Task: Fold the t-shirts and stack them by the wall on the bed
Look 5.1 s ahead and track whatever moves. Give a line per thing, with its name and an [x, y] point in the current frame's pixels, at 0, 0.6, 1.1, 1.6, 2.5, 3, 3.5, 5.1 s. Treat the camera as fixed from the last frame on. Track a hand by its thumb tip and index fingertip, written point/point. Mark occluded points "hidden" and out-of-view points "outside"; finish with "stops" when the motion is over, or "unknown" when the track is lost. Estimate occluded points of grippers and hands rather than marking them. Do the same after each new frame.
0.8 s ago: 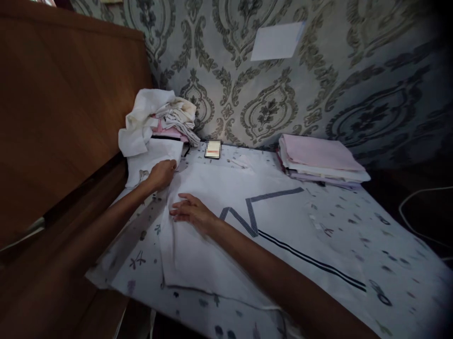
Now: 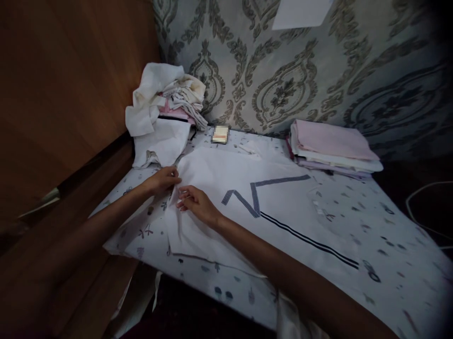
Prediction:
white t-shirt with dark striped print: [259, 217] [260, 218] [260, 218] [259, 216] [260, 217] [260, 217] [259, 218] [246, 222]
left hand: [184, 182]/[177, 179] [181, 178]/[178, 172] [182, 189]/[171, 188] [174, 176]/[172, 176] [192, 157]/[194, 154] [187, 156]/[187, 153] [198, 165]/[197, 156] [208, 149]/[209, 148]
right hand: [180, 199]/[178, 191] [173, 204]/[176, 197] [177, 203]/[181, 195] [171, 223]/[163, 220] [172, 247]/[164, 245] [171, 251]/[165, 249] [171, 259]/[166, 259] [268, 144]/[272, 142]

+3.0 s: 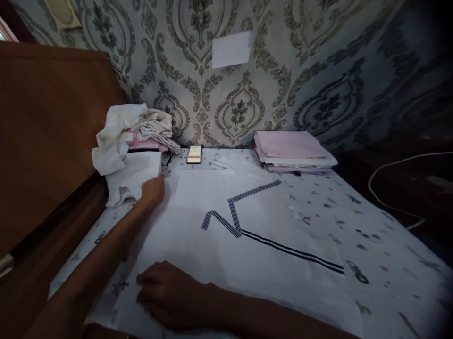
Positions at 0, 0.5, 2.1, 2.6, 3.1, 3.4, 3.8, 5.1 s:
white t-shirt with dark striped print: [239, 237] [238, 238] [234, 241] [233, 238] [234, 255] [234, 257] [233, 258] [236, 256]
left hand: [161, 185]/[162, 181] [174, 192]/[173, 182] [183, 172]/[185, 171] [180, 171]/[179, 172] [176, 196]/[176, 198] [177, 198]/[177, 200] [176, 202]/[176, 202] [262, 217]/[266, 197]
right hand: [146, 307]/[139, 306] [146, 318]/[140, 319] [237, 158]/[241, 155] [263, 147]/[262, 146] [295, 237]/[291, 236] [291, 239]/[281, 216] [308, 207]/[297, 212] [276, 199]/[264, 191]

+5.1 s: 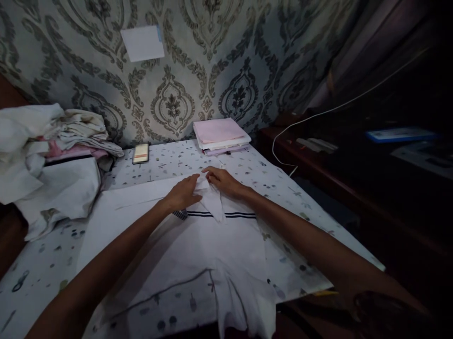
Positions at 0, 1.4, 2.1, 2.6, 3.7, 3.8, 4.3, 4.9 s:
white t-shirt with dark striped print: [185, 235] [184, 234] [179, 235] [174, 236] [173, 214] [172, 214] [177, 215] [180, 213]
left hand: [200, 195]/[202, 178] [127, 199]/[122, 188] [122, 232]/[128, 217] [156, 307]/[171, 292] unknown
right hand: [210, 178]/[200, 173] [191, 193]/[185, 187] [252, 218]/[246, 214] [263, 334]/[250, 326] [243, 184]/[242, 189] [250, 195]/[248, 199] [253, 211]/[244, 203] [255, 211]/[248, 205]

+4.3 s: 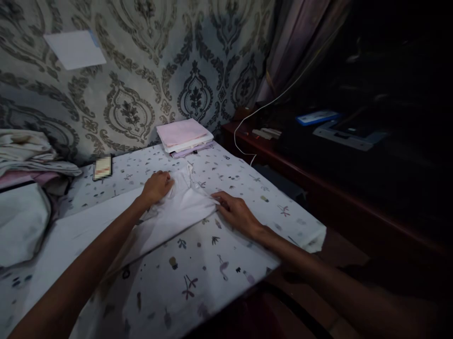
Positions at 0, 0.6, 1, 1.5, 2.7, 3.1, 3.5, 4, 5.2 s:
white t-shirt with dark striped print: [145, 226] [147, 224] [145, 222] [147, 222] [142, 221] [142, 220] [142, 220] [143, 216] [145, 218]
left hand: [172, 180]/[170, 181] [171, 176]/[168, 178] [169, 176]/[168, 179] [166, 172]/[164, 175] [153, 187]/[147, 190] [149, 196]/[150, 188] [145, 206]/[144, 199] [163, 175]/[170, 173] [203, 195]/[203, 197]
right hand: [217, 205]/[209, 199] [219, 204]/[213, 199] [226, 205]/[219, 200] [223, 202]/[222, 207] stops

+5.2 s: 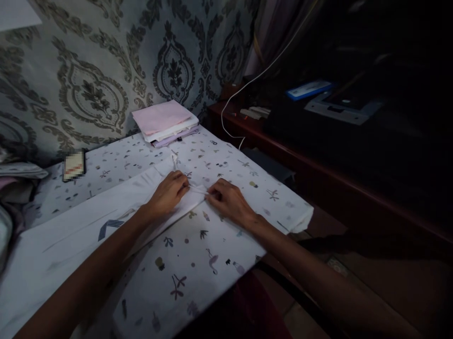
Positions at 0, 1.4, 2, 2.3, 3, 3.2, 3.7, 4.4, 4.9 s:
white t-shirt with dark striped print: [124, 221] [113, 225] [128, 224] [128, 223] [128, 222] [128, 222] [128, 221] [132, 215] [132, 215]
left hand: [188, 187]/[188, 189] [154, 217]/[157, 199] [64, 217]/[70, 213] [60, 216]/[66, 217] [57, 214]/[63, 217] [57, 214]/[62, 216] [56, 215]/[61, 218] [64, 218]/[64, 207] outside/[19, 213]
right hand: [208, 194]/[208, 197] [156, 194]/[152, 182] [175, 155]/[168, 153] [173, 158]/[166, 159] [175, 155]/[170, 156] [174, 157]/[165, 155] [176, 156]/[170, 157] [158, 175]/[157, 165] [118, 220]/[108, 211]

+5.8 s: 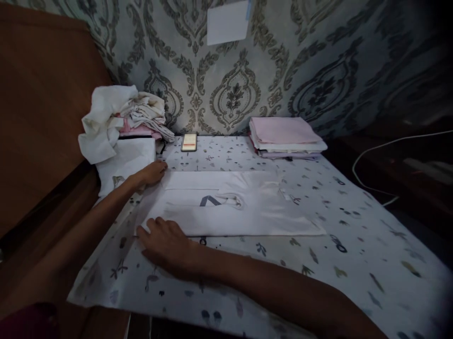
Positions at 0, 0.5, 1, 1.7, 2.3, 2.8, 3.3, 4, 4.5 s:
white t-shirt with dark striped print: [222, 202] [223, 201] [230, 202] [238, 203] stops
left hand: [163, 171]/[167, 169] [162, 172]/[162, 172] [197, 158]/[194, 157] [215, 173]/[211, 171] [214, 169]/[212, 169] [214, 186]/[213, 179] [213, 214]/[206, 214] [216, 220]/[209, 212] [216, 231]/[216, 232]
right hand: [144, 244]/[143, 235] [144, 229]/[139, 223] [201, 226]/[189, 207] [224, 232]/[225, 219] [230, 232]/[226, 216] [226, 225]/[226, 212] [226, 217]/[224, 209] [213, 220]/[213, 216] [218, 216]/[222, 213]

